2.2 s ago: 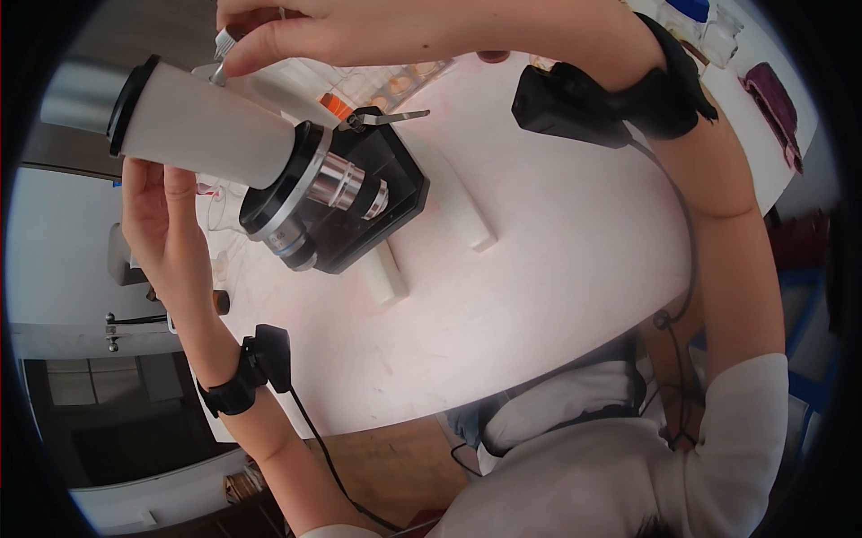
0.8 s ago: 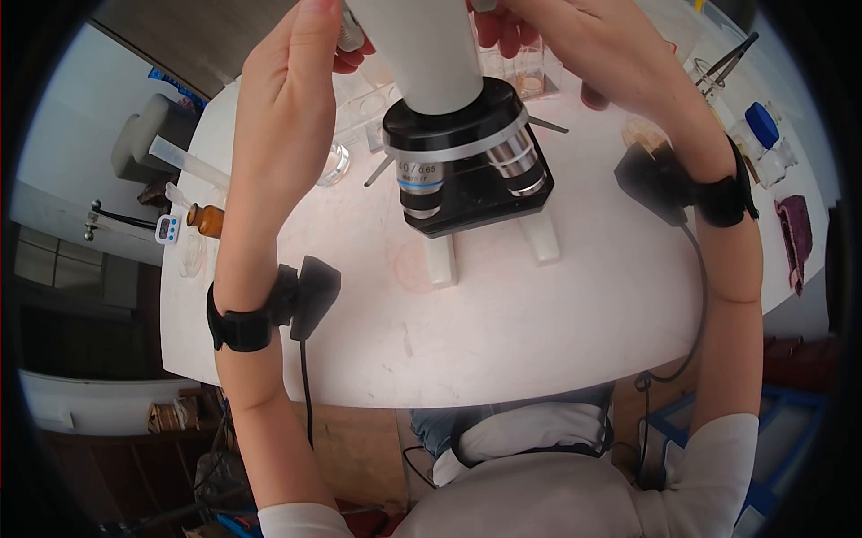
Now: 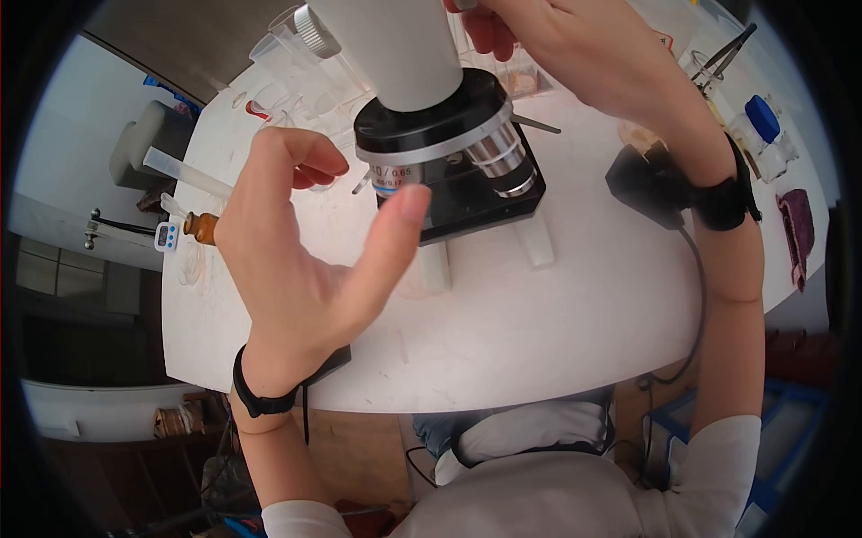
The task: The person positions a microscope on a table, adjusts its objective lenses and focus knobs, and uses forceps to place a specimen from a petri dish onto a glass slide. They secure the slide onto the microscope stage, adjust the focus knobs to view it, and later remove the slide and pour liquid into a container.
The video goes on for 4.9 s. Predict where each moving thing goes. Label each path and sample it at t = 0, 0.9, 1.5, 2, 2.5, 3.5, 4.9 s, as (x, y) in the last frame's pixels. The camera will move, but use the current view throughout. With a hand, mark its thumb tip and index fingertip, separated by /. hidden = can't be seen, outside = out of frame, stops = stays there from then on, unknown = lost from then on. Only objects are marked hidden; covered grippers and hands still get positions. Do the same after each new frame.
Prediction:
left hand: (394, 174)/(338, 166) (431, 184)/(381, 213) (353, 169)/(420, 162) (387, 185)/(397, 181) (371, 185)/(423, 169) (370, 178)/(382, 133) (401, 200)/(408, 138)
right hand: outside outside (448, 5)/outside (440, 1)/outside outside stops

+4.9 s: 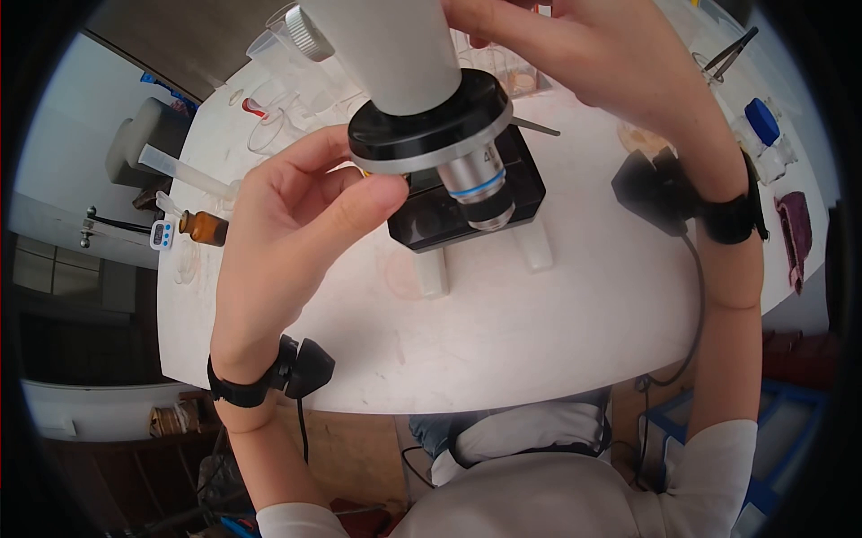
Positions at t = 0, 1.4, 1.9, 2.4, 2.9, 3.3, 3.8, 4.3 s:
left hand: (398, 205)/(405, 139) (417, 167)/(369, 173) (413, 150)/(408, 127) (386, 152)/(397, 113) (368, 162)/(431, 115) (428, 184)/(443, 99) (408, 219)/(386, 160) (405, 200)/(392, 137)

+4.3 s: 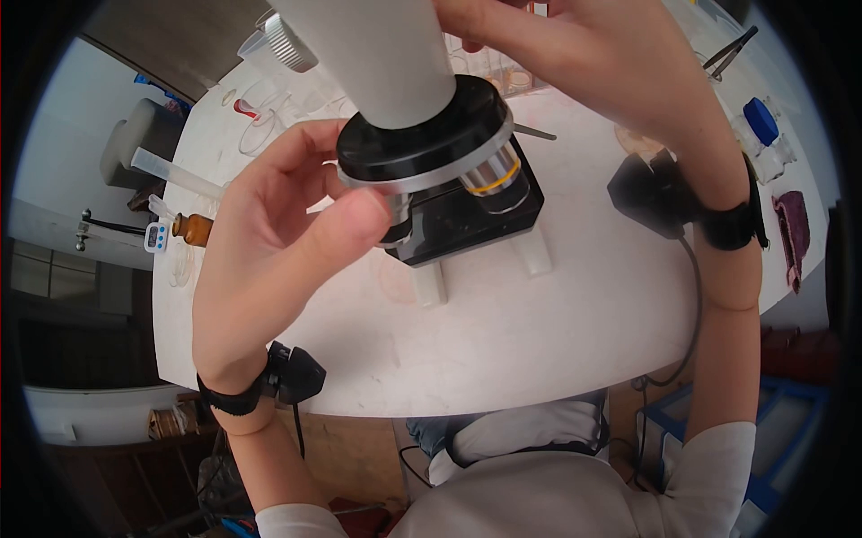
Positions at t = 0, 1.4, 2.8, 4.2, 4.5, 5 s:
left hand: (390, 213)/(380, 142) (373, 200)/(422, 108) (329, 191)/(417, 118) (410, 263)/(421, 122) (463, 239)/(380, 140) (427, 203)/(378, 146)

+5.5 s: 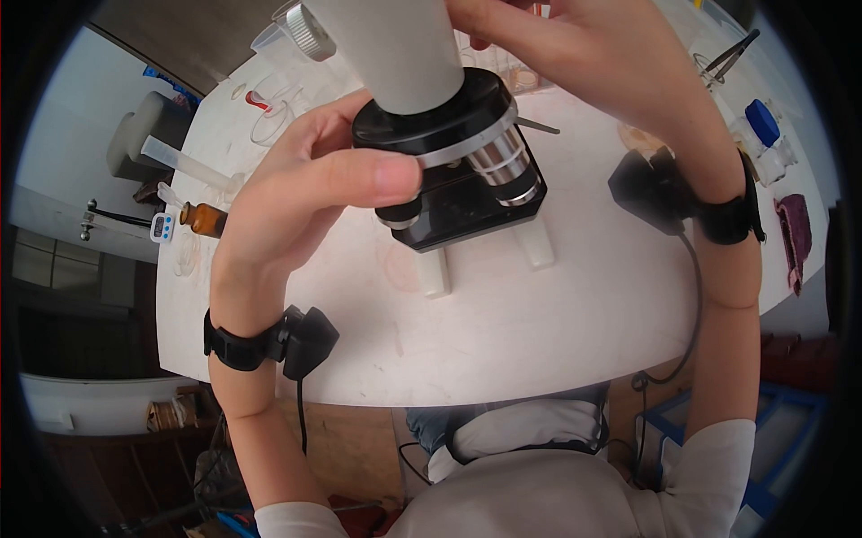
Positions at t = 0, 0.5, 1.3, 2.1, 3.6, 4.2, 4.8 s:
left hand: (397, 168)/(431, 107) (453, 172)/(417, 97) (390, 154)/(400, 106) (347, 175)/(356, 114) (440, 173)/(397, 96) (272, 97)/(350, 84) (302, 50)/(299, 11)
right hand: outside outside outside outside (468, 6)/outside (446, 2)/outside outside

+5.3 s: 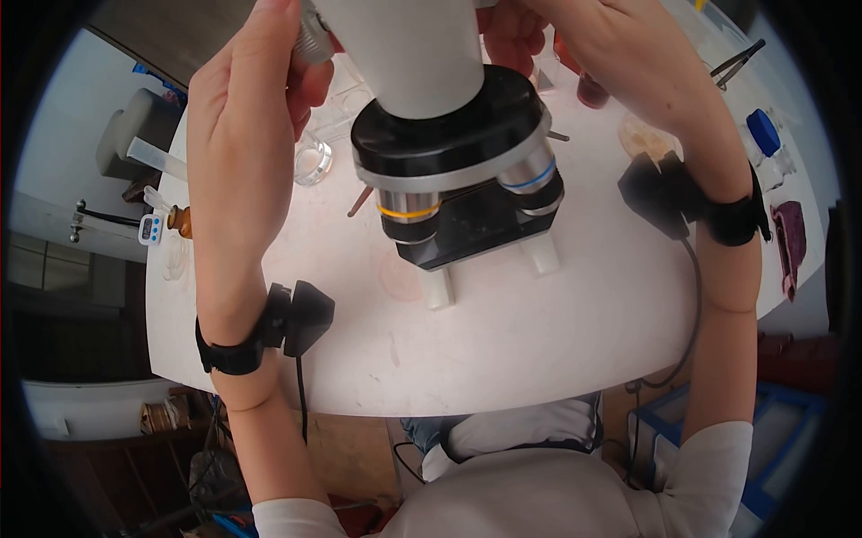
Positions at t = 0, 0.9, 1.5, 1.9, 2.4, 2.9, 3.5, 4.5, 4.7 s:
ridged silver focus knob: (314, 35) (319, 43) (286, 33) (294, 27) (302, 21) (303, 32) (293, 36) hidden hidden
left hand: (238, 32)/(287, 78) (239, 39)/(293, 54) (313, 74)/(316, 41) outside/(285, 9) (292, 58)/outside (312, 88)/(271, 7) (343, 60)/(284, 17) (276, 136)/(258, 116) (284, 161)/(268, 141)
right hand: outside/(487, 35) outside/(480, 6) outside (496, 3)/outside outside (476, 2)/outside (481, 8)/outside unknown

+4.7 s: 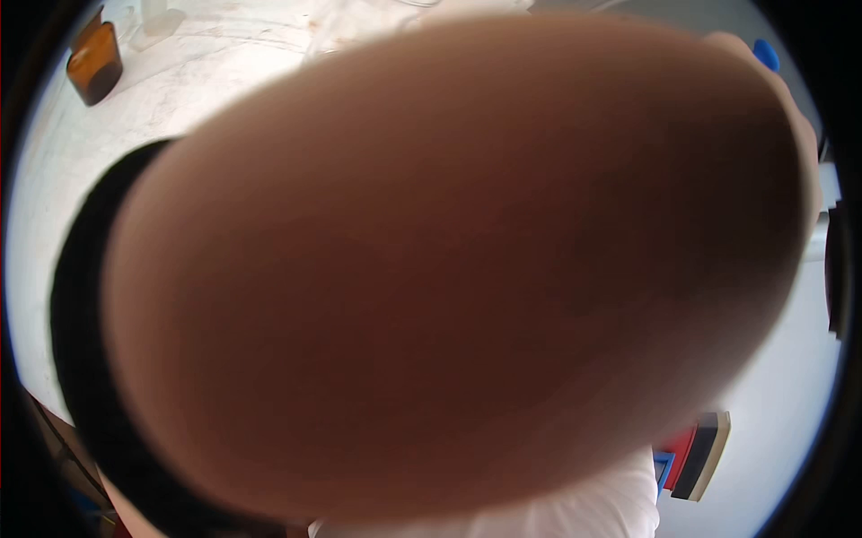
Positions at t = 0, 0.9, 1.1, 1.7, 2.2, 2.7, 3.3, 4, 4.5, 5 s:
left hand: (524, 114)/(515, 62) (421, 201)/(416, 145) (419, 214)/(417, 155) (439, 248)/(442, 191) (486, 289)/(497, 229) (540, 331)/(563, 280) (609, 366)/(635, 326) (690, 397)/(714, 366) (688, 238)/(705, 223) (741, 234)/(688, 229)

